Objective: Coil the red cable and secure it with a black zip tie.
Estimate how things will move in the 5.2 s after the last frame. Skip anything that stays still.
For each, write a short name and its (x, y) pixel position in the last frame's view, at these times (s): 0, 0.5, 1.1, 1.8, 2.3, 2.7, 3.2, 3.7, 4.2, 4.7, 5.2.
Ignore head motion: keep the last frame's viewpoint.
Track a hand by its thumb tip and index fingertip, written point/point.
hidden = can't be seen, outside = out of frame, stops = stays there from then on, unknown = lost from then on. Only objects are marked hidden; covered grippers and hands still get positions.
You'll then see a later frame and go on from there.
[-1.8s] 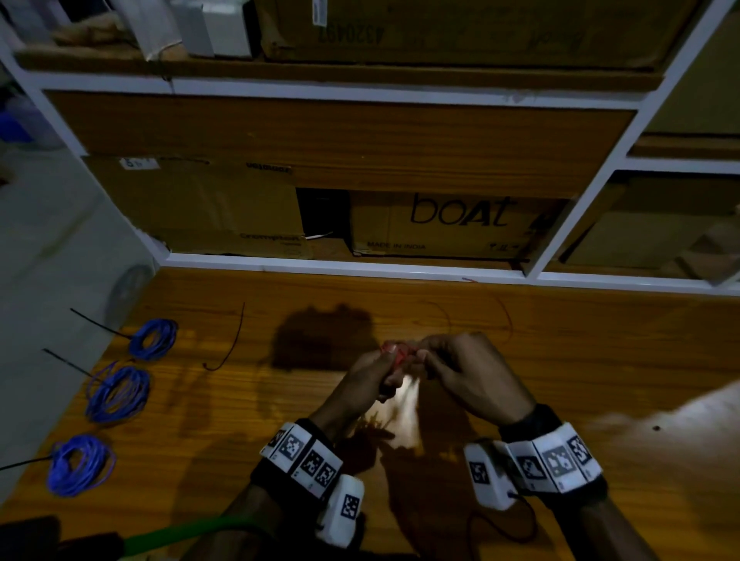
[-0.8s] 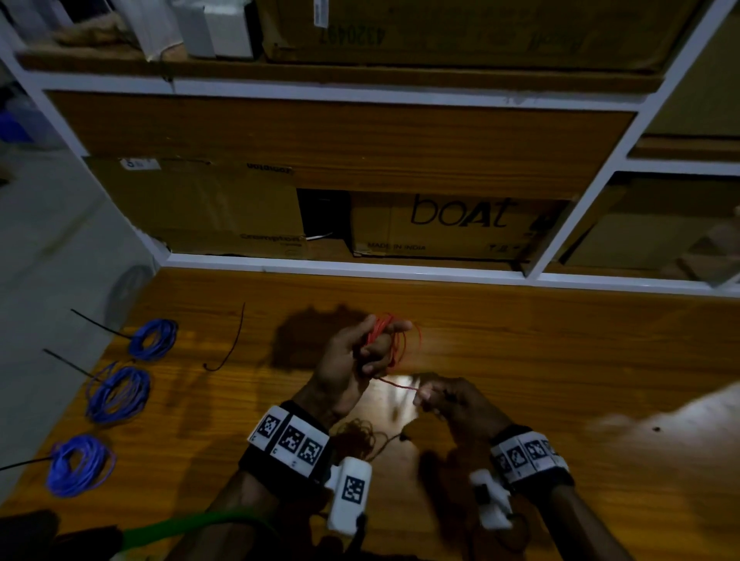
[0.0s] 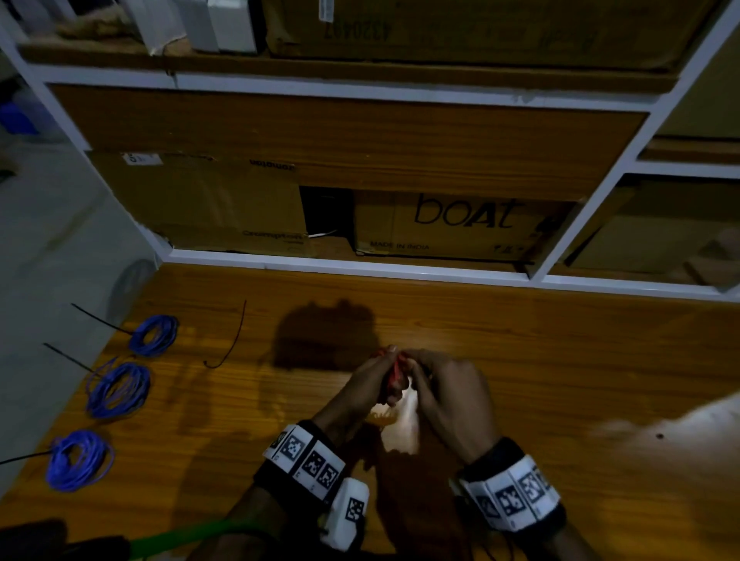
red cable: (395, 367) (390, 356) (401, 358) (398, 399) (405, 374) (404, 378) (409, 375) (391, 390) (346, 401) (249, 400) (149, 378)
left hand: (395, 348)/(410, 373) (384, 340)/(406, 346) (386, 336)/(411, 351) (407, 358)/(412, 385) (397, 347)/(415, 349) (386, 337)/(395, 319) (413, 368)/(409, 350) (389, 366)/(384, 374) (334, 376)/(341, 393) (232, 371)/(249, 391) (131, 363)/(132, 388)
right hand: (408, 363)/(396, 361) (388, 386)/(394, 399) (384, 397)/(407, 385) (416, 353)/(403, 363) (428, 335)/(415, 348) (433, 339)/(419, 350) (427, 339)/(413, 355) (393, 357)/(383, 358) (343, 363)/(340, 377) (260, 359)/(253, 371) (227, 330)/(229, 345)

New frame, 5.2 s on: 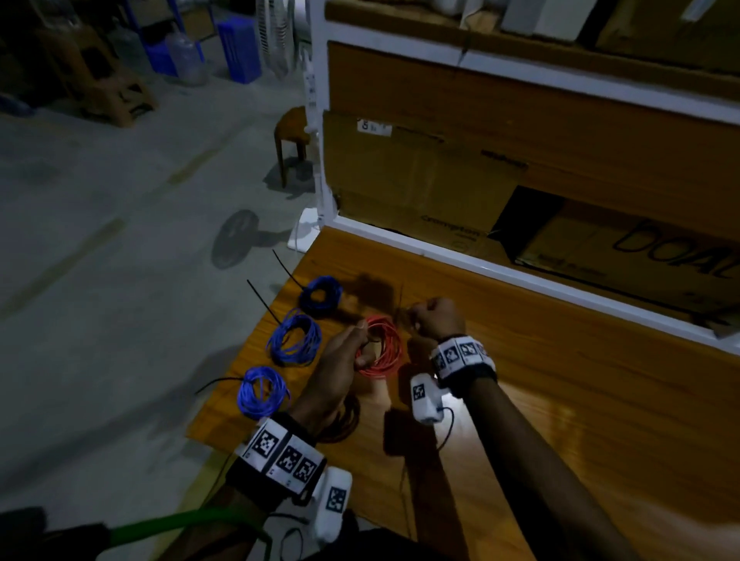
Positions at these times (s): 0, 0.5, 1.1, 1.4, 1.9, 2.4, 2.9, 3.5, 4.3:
red cable: (377, 345) (357, 325) (364, 329) (410, 345) (500, 367) (555, 430) (564, 437) (549, 423) (546, 415)
black zip tie: (401, 303) (398, 288) (412, 311) (456, 376) (526, 407) (558, 425) (555, 409) (552, 403) (564, 404)
left hand: (359, 325)/(365, 351) (343, 309)/(344, 331) (347, 309)/(354, 332) (406, 315)/(408, 338) (495, 333)/(491, 360) (558, 392)/(554, 426) (573, 398)/(562, 409) (551, 382)/(546, 397) (541, 378)/(546, 398)
right hand: (408, 311)/(410, 326) (396, 303)/(399, 310) (416, 316)/(411, 325) (456, 380)/(464, 397) (528, 415)/(530, 426) (564, 428)/(560, 431) (563, 433)/(557, 427) (574, 438)/(566, 414) (597, 429)/(598, 442)

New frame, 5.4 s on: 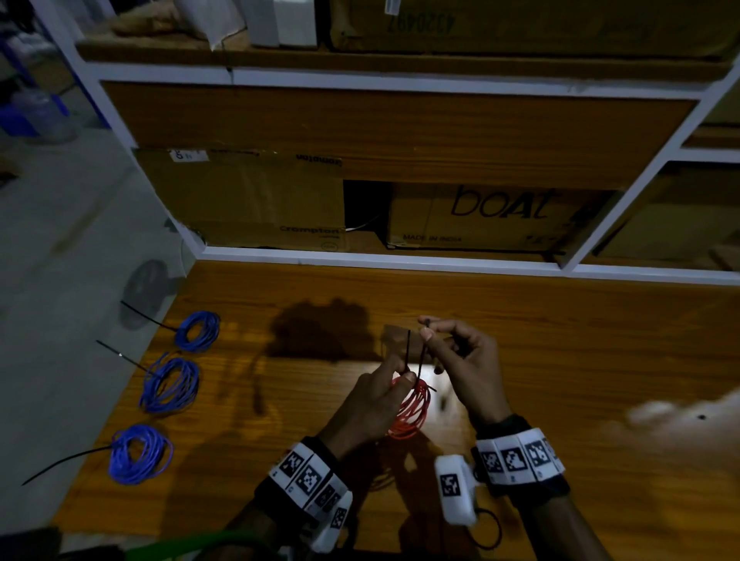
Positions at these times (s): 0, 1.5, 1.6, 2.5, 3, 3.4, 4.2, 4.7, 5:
red cable: (408, 406) (397, 382) (399, 378) (386, 366) (379, 366) (378, 365) (376, 363) stops
black zip tie: (415, 368) (406, 354) (411, 351) (404, 338) (404, 338) (404, 338) (405, 337) (400, 348) (400, 340)
left hand: (414, 370)/(410, 380) (402, 350)/(402, 356) (401, 348)/(405, 353) (398, 341)/(407, 341) (399, 345)/(409, 341) (400, 343)/(409, 341) (398, 342)/(407, 341) (397, 345)/(405, 343) (399, 344)/(399, 350)
right hand: (429, 335)/(427, 333) (411, 349)/(407, 348) (423, 343)/(419, 342) (420, 341)/(408, 341) (417, 342)/(406, 346) (416, 340)/(406, 344) (417, 340)/(407, 343) (409, 347)/(405, 346) (408, 345)/(408, 335)

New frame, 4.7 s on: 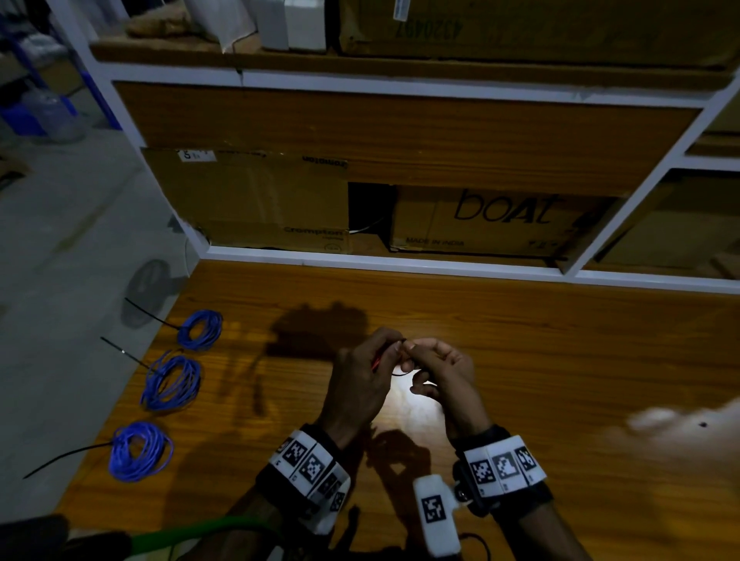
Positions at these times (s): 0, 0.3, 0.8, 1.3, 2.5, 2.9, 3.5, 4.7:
red cable: (378, 362) (378, 357) (398, 383) (397, 392) (389, 416) (382, 421) (370, 416) (381, 403)
black zip tie: (402, 348) (403, 340) (414, 350) (409, 360) (408, 345) (407, 349) (402, 345) (408, 313)
left hand: (399, 345)/(408, 343) (402, 344)/(402, 350) (408, 346)/(408, 345) (403, 342)/(417, 337) (392, 374)/(399, 382) (389, 384)/(395, 393) (384, 374)/(389, 385) (398, 357)/(403, 368)
right hand: (411, 347)/(407, 347) (411, 346)/(411, 336) (417, 340)/(416, 339) (415, 337)/(415, 336) (429, 301)/(428, 304) (432, 300)/(430, 303) (425, 301)/(425, 298) (395, 334)/(390, 334)

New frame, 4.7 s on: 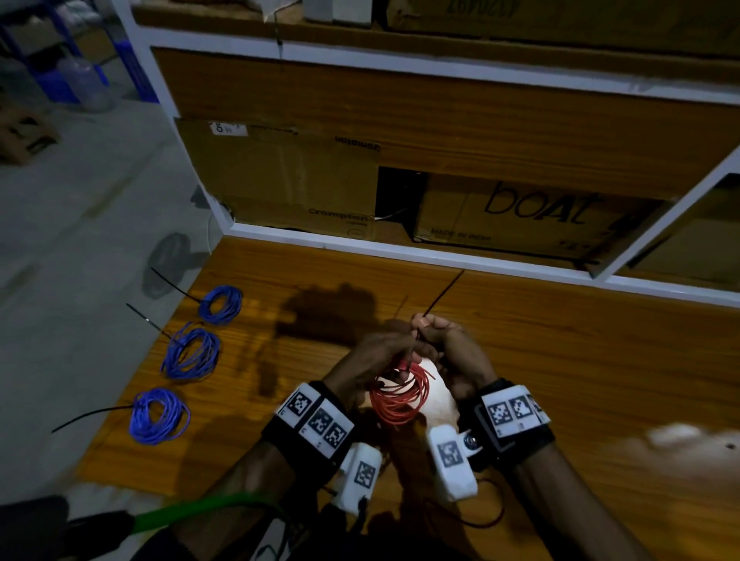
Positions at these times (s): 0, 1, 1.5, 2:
red cable: (400, 393) (297, 341) (257, 268) hidden
black zip tie: (434, 305) (257, 300) (230, 236) (203, 249)
left hand: (421, 349)/(426, 361) (280, 327)/(297, 326) (257, 294)/(258, 287) (260, 279)/(269, 281)
right hand: (417, 325)/(413, 325) (310, 348)/(311, 344) (277, 274)/(275, 274) (261, 268)/(268, 253)

